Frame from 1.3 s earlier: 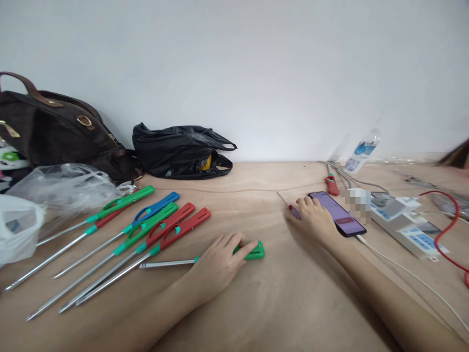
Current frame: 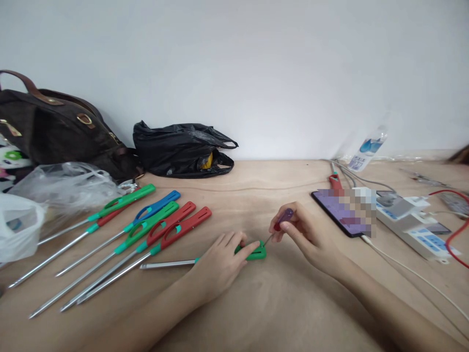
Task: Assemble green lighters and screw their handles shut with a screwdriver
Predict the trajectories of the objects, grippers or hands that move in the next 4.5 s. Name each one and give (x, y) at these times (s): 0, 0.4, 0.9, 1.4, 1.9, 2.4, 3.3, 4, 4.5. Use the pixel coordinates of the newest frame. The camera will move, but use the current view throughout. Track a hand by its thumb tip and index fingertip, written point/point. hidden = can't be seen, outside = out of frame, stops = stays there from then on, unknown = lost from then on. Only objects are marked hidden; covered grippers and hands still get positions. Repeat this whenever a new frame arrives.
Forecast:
small red and purple screwdriver: (277, 226) (277, 226) (275, 227) (274, 227) (279, 228) (266, 230) (263, 233) stops
right hand: (282, 222)/(277, 225) (282, 224)/(277, 226) (280, 225)/(275, 227) (283, 225)/(268, 216) (285, 219)/(278, 224) (269, 220)/(271, 225) (262, 219)/(266, 222) (258, 225)/(271, 223) (259, 223)/(272, 223)

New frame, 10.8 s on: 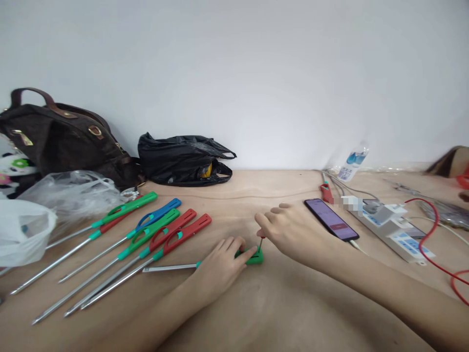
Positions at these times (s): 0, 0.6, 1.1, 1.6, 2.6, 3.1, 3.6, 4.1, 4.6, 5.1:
green long-neck lighter: (247, 258) (247, 259) (248, 259) (247, 259) (246, 256) (244, 254) (224, 261) (223, 255) (226, 250) (227, 249)
small red and purple screwdriver: (262, 238) (262, 237) (261, 239) (261, 240) (265, 230) (294, 226) (298, 231) stops
bunch of red, green and blue lighters: (149, 239) (149, 239) (149, 239) (149, 239) (149, 239) (149, 239) (149, 235) (160, 232) (167, 232) (182, 234)
left hand: (243, 259)/(257, 251) (242, 261)/(256, 251) (242, 259)/(255, 252) (241, 260)/(256, 252) (237, 262)/(255, 250) (234, 263)/(259, 249) (209, 226)/(209, 212) (208, 229)/(196, 206) (209, 226)/(197, 202) (207, 243)/(194, 212)
right hand: (263, 229)/(268, 232) (272, 228)/(268, 236) (265, 233)/(270, 235) (270, 234)/(273, 237) (269, 221)/(268, 226) (301, 228)/(297, 227) (241, 279)/(238, 251) (235, 264)/(233, 249) (240, 254)/(238, 239) (242, 252)/(240, 238)

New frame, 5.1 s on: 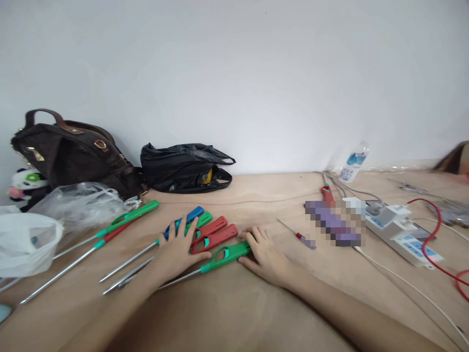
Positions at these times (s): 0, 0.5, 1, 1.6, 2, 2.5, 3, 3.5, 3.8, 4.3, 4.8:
green long-neck lighter: (227, 255) (236, 238) (240, 237) (239, 249) (240, 249) (241, 250) (240, 250) (241, 251) (245, 262) stops
small red and purple screwdriver: (298, 236) (298, 236) (299, 237) (269, 219) (273, 215) (270, 221) (266, 226) (262, 228) (265, 233) stops
bunch of red, green and blue lighters: (183, 241) (210, 222) (214, 220) stops
left hand: (208, 249)/(195, 219) (234, 227)/(234, 208) (238, 253)/(244, 249) (236, 254)/(246, 246) (236, 256)/(247, 248) (237, 256)/(248, 246) (236, 256)/(248, 248) (237, 257)/(249, 249) (241, 267)/(254, 258) stops
right hand: (242, 258)/(240, 243) (251, 241)/(254, 229) (302, 239)/(304, 240) (271, 221)/(271, 220) (276, 209)/(276, 208) (271, 217)/(281, 210) (267, 223)/(272, 218) (267, 220)/(267, 219) (270, 220)/(268, 226) (271, 229)/(272, 227) (274, 220)/(269, 229)

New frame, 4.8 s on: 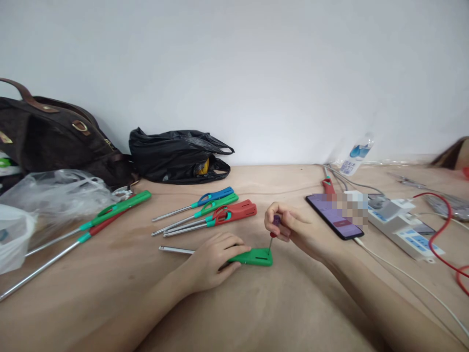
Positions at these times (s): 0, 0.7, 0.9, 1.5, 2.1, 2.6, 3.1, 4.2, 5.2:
right hand: (279, 214)/(272, 223) (277, 222)/(277, 222) (279, 211)/(273, 225) (278, 216)/(274, 232) (278, 218)/(272, 222) (276, 226)/(275, 225) (277, 218)/(268, 227) (283, 208)/(274, 220) (277, 212)/(275, 218)

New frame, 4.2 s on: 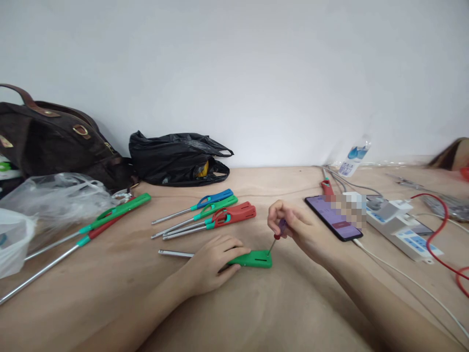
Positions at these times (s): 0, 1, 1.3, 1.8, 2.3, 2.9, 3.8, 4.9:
green long-neck lighter: (243, 259) (243, 259) (243, 259) (241, 252) stops
small red and purple screwdriver: (278, 235) (273, 233) (275, 232) (273, 226) (271, 222) stops
left hand: (238, 265)/(252, 256) (238, 263)/(252, 256) (238, 263)/(252, 256) (234, 257)/(247, 250) stops
right hand: (282, 210)/(273, 222) (276, 214)/(273, 220) (278, 211)/(273, 219) (276, 211)/(274, 214) (282, 204)/(272, 213) (277, 210)/(266, 209) (274, 210)/(275, 210) (272, 213)/(275, 208)

